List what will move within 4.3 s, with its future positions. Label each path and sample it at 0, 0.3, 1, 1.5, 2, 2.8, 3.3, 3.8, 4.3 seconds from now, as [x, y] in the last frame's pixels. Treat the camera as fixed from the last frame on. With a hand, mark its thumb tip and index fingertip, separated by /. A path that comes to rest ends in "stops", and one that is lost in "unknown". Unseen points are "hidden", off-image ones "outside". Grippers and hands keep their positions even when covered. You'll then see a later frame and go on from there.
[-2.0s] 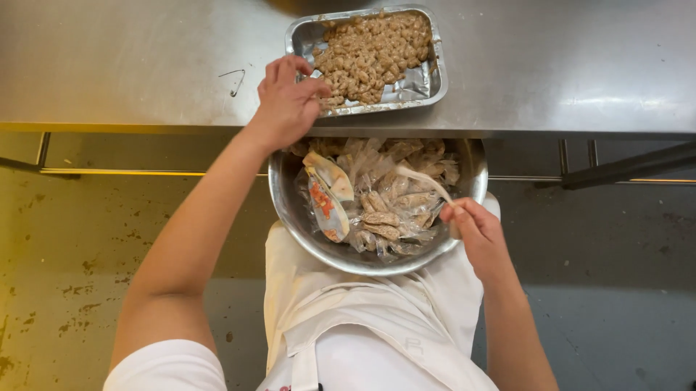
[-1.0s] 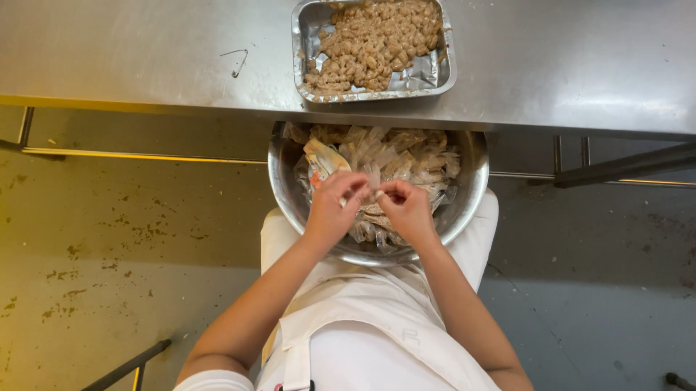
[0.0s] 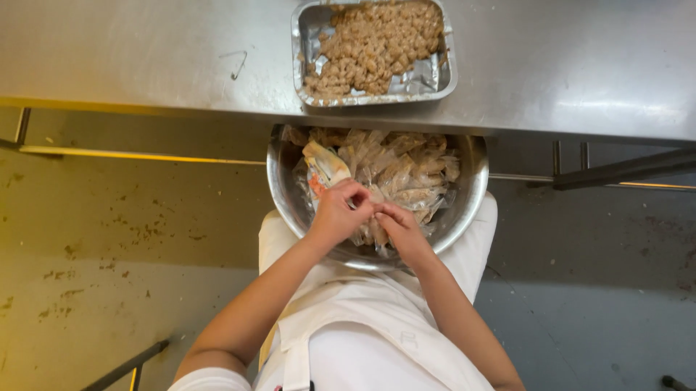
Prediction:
small patterned cloth: [324, 167] [330, 173] [306, 180] [316, 187] stops
small plastic-wrapped sausage: [375, 211] [383, 232] [373, 201] hidden hidden hidden hidden hidden hidden
small plastic-wrapped sausage: hidden hidden hidden hidden [418, 198] [395, 231] [388, 227] [424, 208] [365, 222]
left hand: [371, 203]/[371, 200] [356, 197]/[357, 190] [355, 186]/[347, 148] [376, 135]/[392, 107] [404, 204]/[404, 203] [362, 158]/[365, 152] [381, 219]/[380, 212] [309, 132]/[312, 94] [356, 197]/[362, 204]
right hand: [374, 215]/[367, 211] [382, 207]/[373, 212] [387, 188]/[377, 181] [404, 208]/[402, 214] [430, 220]/[419, 196] [395, 216]/[388, 224] [395, 220]/[388, 229] [421, 203]/[413, 210] [373, 201]/[369, 200]

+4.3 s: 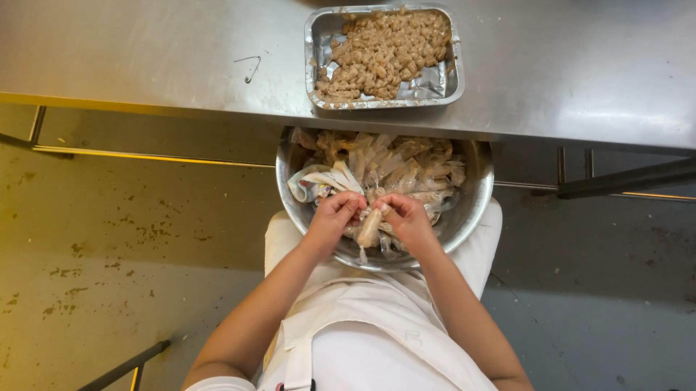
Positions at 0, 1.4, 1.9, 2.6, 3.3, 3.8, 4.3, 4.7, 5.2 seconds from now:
small patterned cloth: [323, 180] [323, 180] [352, 202] [320, 191] stops
small plastic-wrapped sausage: hidden hidden hidden hidden [416, 213] [404, 256] [415, 264] [416, 283] [402, 219]
left hand: [362, 201]/[368, 208] [357, 195]/[359, 186] [368, 208]/[371, 211] [358, 155]/[364, 129] [415, 221]/[417, 197] [399, 246]/[404, 215] [413, 273]/[416, 257] [412, 278]/[421, 272] [412, 201]/[416, 220]
right hand: [378, 205]/[374, 204] [377, 217]/[370, 218] [365, 223]/[361, 223] [408, 216]/[409, 198] [423, 205]/[421, 199] [427, 224]/[417, 214] [427, 240]/[424, 236] [458, 237]/[446, 220] [399, 227]/[389, 229]

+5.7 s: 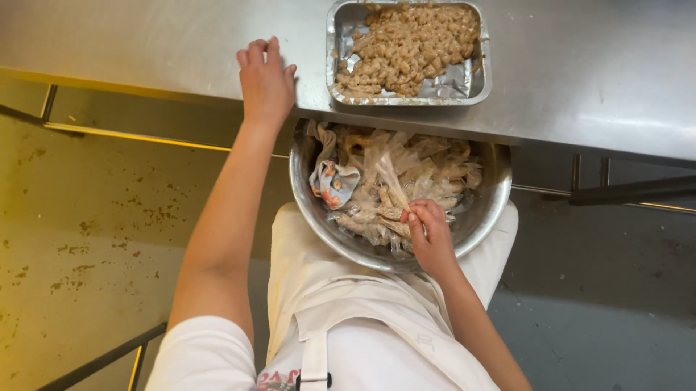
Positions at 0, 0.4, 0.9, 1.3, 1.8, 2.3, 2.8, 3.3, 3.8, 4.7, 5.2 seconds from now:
small plastic-wrapped sausage: [408, 213] [412, 218] [401, 209] [405, 213] [400, 213] [406, 226] [408, 233] [442, 214] [419, 205] [391, 224] [391, 224]
left hand: [292, 70]/[277, 50] [300, 91]/[292, 65] [329, 116]/[323, 118] [410, 197]/[411, 197] [382, 163]/[387, 161] [362, 138]/[386, 127] [400, 215]/[420, 198] [399, 164]/[402, 161] [368, 185]/[371, 149] [389, 223]/[389, 220] [384, 224]/[384, 218]
right hand: [411, 216]/[402, 224] [421, 204]/[411, 208] [425, 197]/[420, 195] [419, 193]/[417, 191] [419, 194]/[415, 194] [416, 200]/[410, 203] [403, 209]/[395, 212] [444, 216]/[434, 225] [416, 203]/[413, 205] [393, 223]/[392, 220] [387, 223]/[391, 215]

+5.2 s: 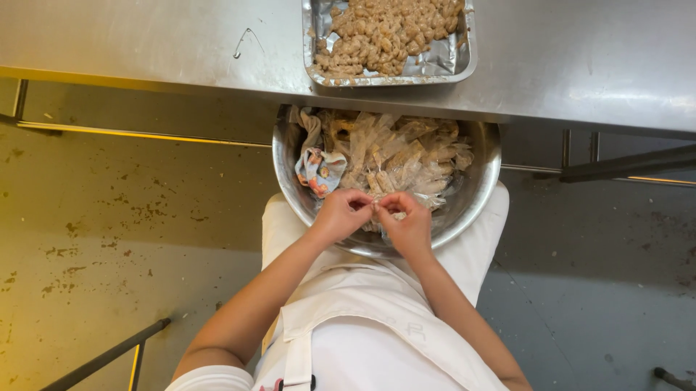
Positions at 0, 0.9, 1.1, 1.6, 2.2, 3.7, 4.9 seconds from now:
small patterned cloth: [320, 171] [368, 192] [374, 177] [339, 178] stops
small plastic-wrapped sausage: hidden hidden hidden hidden [433, 190] [376, 215] [398, 189]
left hand: [373, 209]/[373, 203] [372, 187]/[373, 181] [353, 177]/[358, 185] [377, 177]/[383, 165] [432, 186]/[437, 189] [260, 35]/[243, 28] [390, 177]/[402, 176]
right hand: [375, 207]/[379, 199] [374, 199]/[369, 194] [361, 209]/[354, 207] [427, 180]/[440, 170] [449, 173]/[438, 156] [385, 198]/[378, 210] [406, 173]/[402, 170]

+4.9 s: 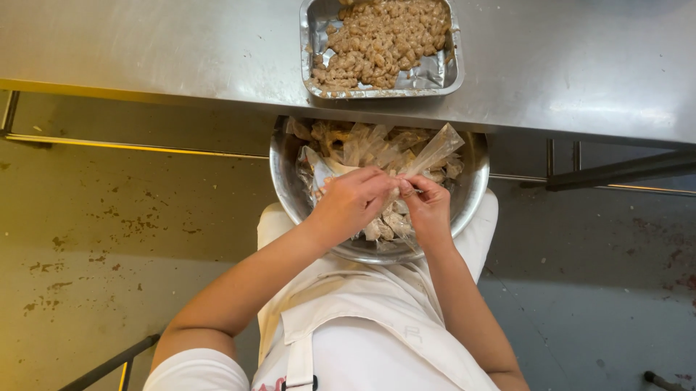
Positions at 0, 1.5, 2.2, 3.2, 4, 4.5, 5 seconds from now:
small patterned cloth: [324, 174] [324, 174] [324, 174] [369, 196] [333, 192] stops
small plastic-wrapped sausage: [394, 195] [377, 213] [379, 219] [380, 201] hidden hidden hidden
small plastic-wrapped sausage: hidden hidden hidden hidden hidden [434, 193] [398, 231]
left hand: [386, 183]/[398, 182] [382, 182]/[379, 201] [375, 213]/[374, 210] [374, 197]/[374, 180] [377, 179]/[388, 159] [428, 199]/[428, 204] [391, 149]/[395, 172]
right hand: [400, 181]/[397, 178] [390, 195]/[388, 196] [385, 210]/[389, 202] [387, 198]/[382, 197] [399, 244]/[408, 222] [452, 183]/[441, 171] [405, 208]/[399, 214]

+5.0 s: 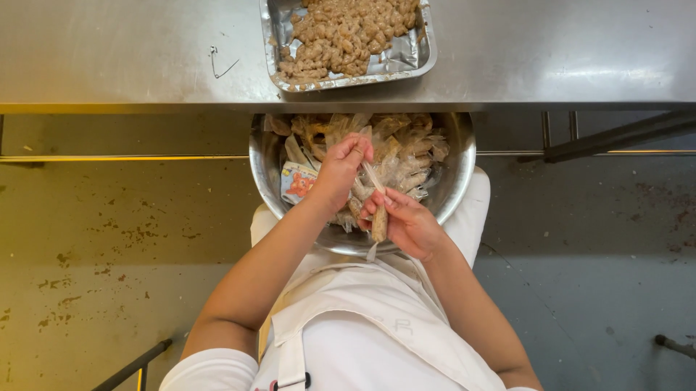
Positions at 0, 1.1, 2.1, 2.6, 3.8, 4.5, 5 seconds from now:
small plastic-wrapped sausage: [380, 222] [364, 187] [367, 201] [380, 170] [396, 203] [373, 195] [365, 200]
left hand: [365, 138]/[372, 161] [287, 138]/[299, 138] [262, 83]/[261, 63] [377, 192]/[382, 210] [389, 200]/[393, 193] [363, 183]/[365, 192] [359, 192]/[361, 193]
right hand: [384, 198]/[379, 204] [386, 173]/[378, 173] [379, 178]/[371, 184] [403, 156]/[400, 157] [383, 189]/[384, 179] [369, 194]/[369, 193] [370, 193]/[366, 189]

